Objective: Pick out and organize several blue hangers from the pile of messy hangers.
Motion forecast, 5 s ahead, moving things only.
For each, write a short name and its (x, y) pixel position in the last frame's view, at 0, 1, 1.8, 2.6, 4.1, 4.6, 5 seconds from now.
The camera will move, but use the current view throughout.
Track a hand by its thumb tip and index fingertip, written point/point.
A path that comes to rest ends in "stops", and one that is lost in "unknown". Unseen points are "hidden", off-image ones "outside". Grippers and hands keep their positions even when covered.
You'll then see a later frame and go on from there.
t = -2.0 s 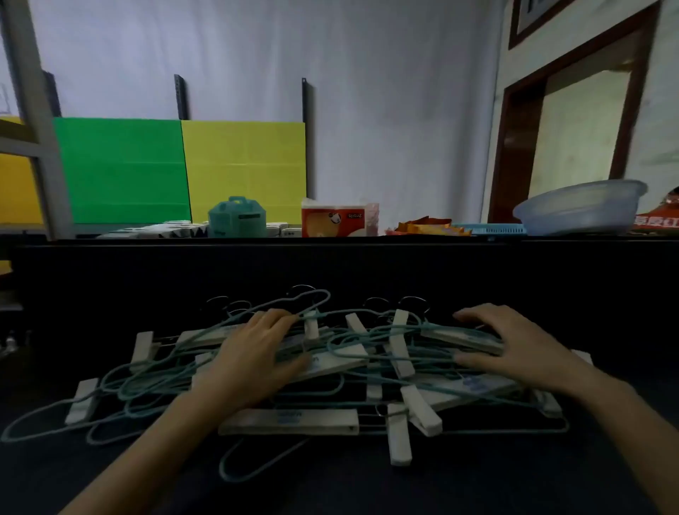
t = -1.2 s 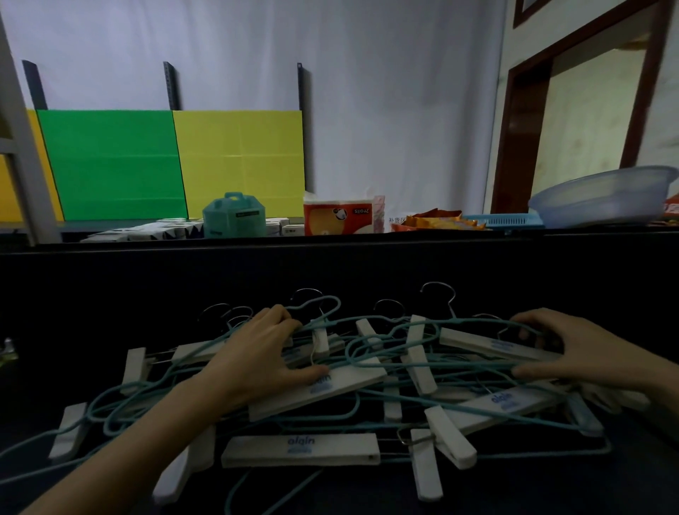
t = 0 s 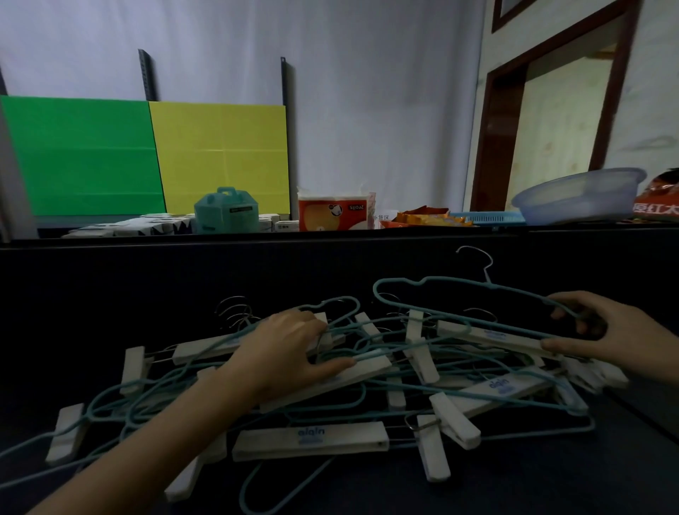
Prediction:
blue hanger: (483, 308) (609, 322) outside outside hidden hidden hidden
blue hanger: (339, 348) (476, 334) outside outside hidden hidden hidden
blue hanger: (244, 345) (244, 345) (244, 345) (244, 345) (244, 345) (243, 340) (225, 343)
left hand: (360, 359)/(332, 332) (454, 362)/(426, 311) outside outside outside (205, 452)/(192, 450) (157, 398)/(150, 398)
right hand: (567, 350)/(541, 298) outside/(677, 317) outside outside (548, 417)/(511, 388) (329, 349)/(313, 306) (282, 355)/(275, 305)

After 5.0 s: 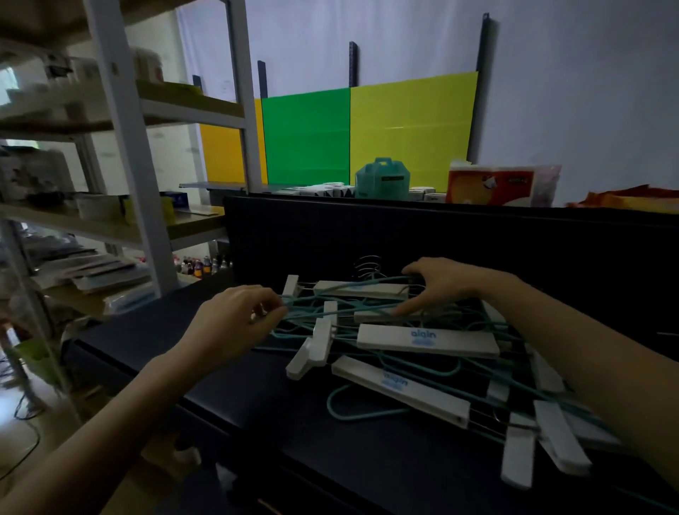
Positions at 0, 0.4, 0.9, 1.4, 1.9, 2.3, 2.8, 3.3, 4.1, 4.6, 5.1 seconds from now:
blue hanger: (355, 292) (391, 251) (517, 274) (568, 290) outside hidden hidden hidden outside stops
white clip hanger: (359, 289) (359, 289) (357, 289) (362, 258) (495, 259) outside outside outside hidden hidden hidden
left hand: (289, 303)/(286, 303) (294, 282)/(298, 281) (343, 288)/(348, 279) (346, 257)/(349, 240) (473, 257)/(473, 235) outside outside outside unknown
right hand: (388, 308)/(397, 267) (410, 263)/(425, 227) (508, 296)/(562, 265) (560, 334)/(634, 283) outside unknown

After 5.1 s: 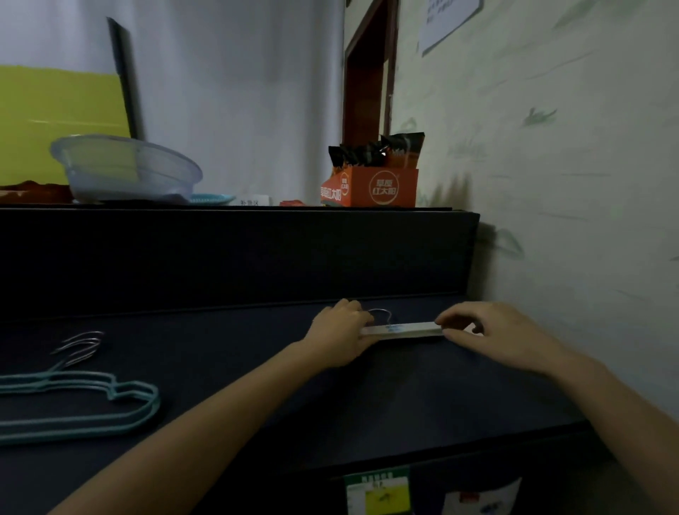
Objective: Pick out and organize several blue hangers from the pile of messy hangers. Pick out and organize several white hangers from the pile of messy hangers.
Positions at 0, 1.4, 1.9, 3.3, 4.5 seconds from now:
right hand: (442, 332)/(431, 324) outside outside outside outside

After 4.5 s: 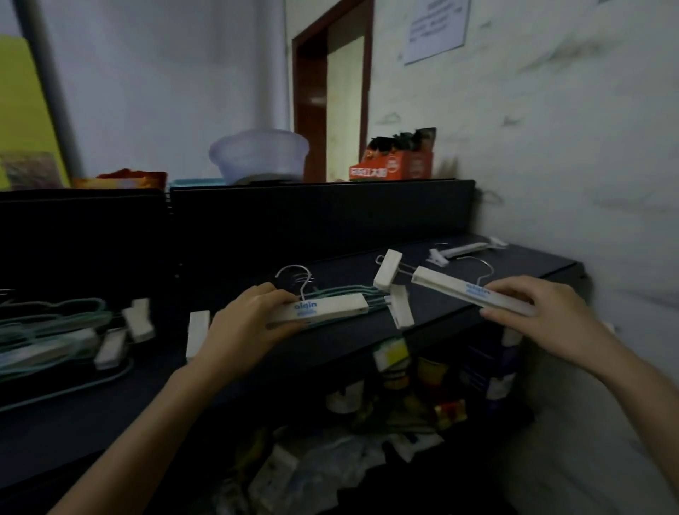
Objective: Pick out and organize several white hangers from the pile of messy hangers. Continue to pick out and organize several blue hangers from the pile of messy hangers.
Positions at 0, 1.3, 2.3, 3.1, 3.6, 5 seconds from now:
white clip hanger: (474, 292) (522, 233) (483, 240) (476, 244) stops
white clip hanger: (307, 310) (485, 261) (479, 257) stops
left hand: (307, 315)/(301, 285) (493, 259)/(483, 250) (485, 242)/(474, 242) (414, 295)/(396, 301) (271, 490)/(239, 498) outside
right hand: (476, 315)/(477, 293) (525, 243)/(520, 235) (488, 244)/(477, 236) (444, 266)/(426, 259) (327, 381)/(292, 367) outside

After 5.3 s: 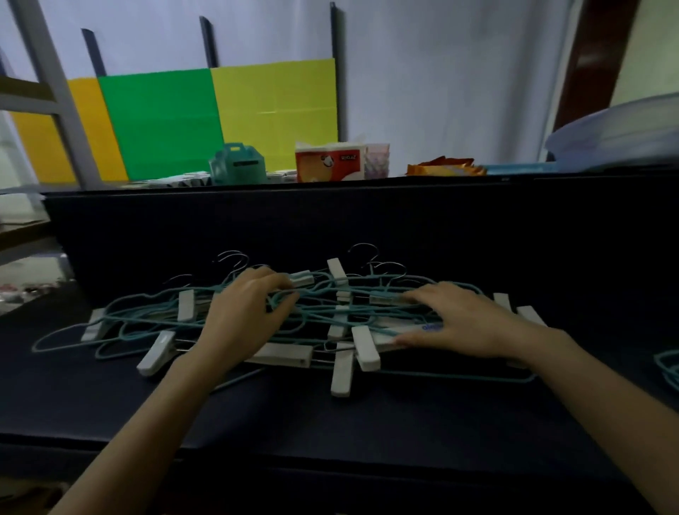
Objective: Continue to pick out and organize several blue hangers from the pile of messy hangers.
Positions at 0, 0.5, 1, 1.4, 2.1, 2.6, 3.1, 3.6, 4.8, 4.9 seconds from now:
blue hanger: (382, 305) (473, 260) (514, 275) (537, 266) outside outside outside outside stops
blue hanger: (377, 289) (377, 289) (386, 291) (401, 265) outside outside outside outside hidden hidden
left hand: (298, 288)/(294, 278) (358, 303)/(346, 266) (369, 313)/(355, 271) (384, 289)/(367, 248) outside/(650, 276) outside outside/(656, 347) (644, 365)/(617, 355) (149, 397)/(156, 382) (144, 376)/(149, 360)
right hand: (391, 336)/(392, 288) (521, 300)/(506, 265) (549, 317)/(547, 294) (604, 333)/(579, 296) outside outside outside outside (312, 336)/(305, 315) (294, 319)/(290, 299)

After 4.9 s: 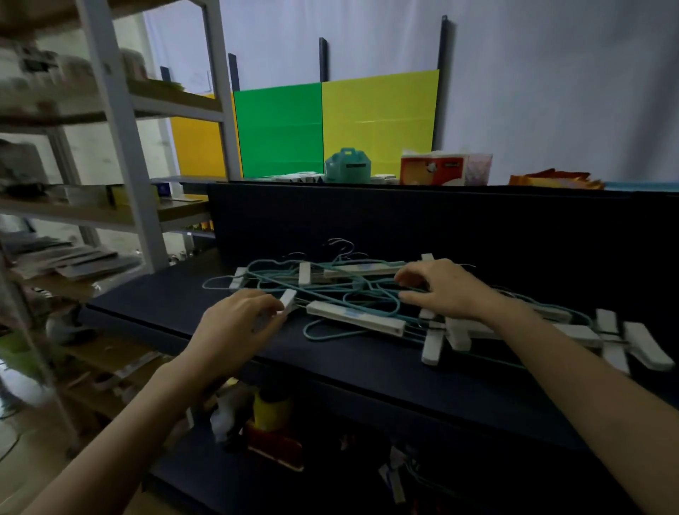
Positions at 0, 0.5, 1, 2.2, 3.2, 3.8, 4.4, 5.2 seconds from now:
blue hanger: (324, 285) (324, 285) (313, 265) (268, 232) outside outside outside outside
blue hanger: hidden (338, 263) (333, 261) (310, 245) outside hidden hidden outside
left hand: (288, 309)/(289, 301) (305, 292)/(312, 254) (298, 275)/(309, 246) (258, 247)/(260, 219) outside/(630, 306) outside outside outside
right hand: (396, 293)/(392, 277) (384, 275)/(385, 254) (385, 281)/(389, 254) (375, 259)/(384, 233) unknown

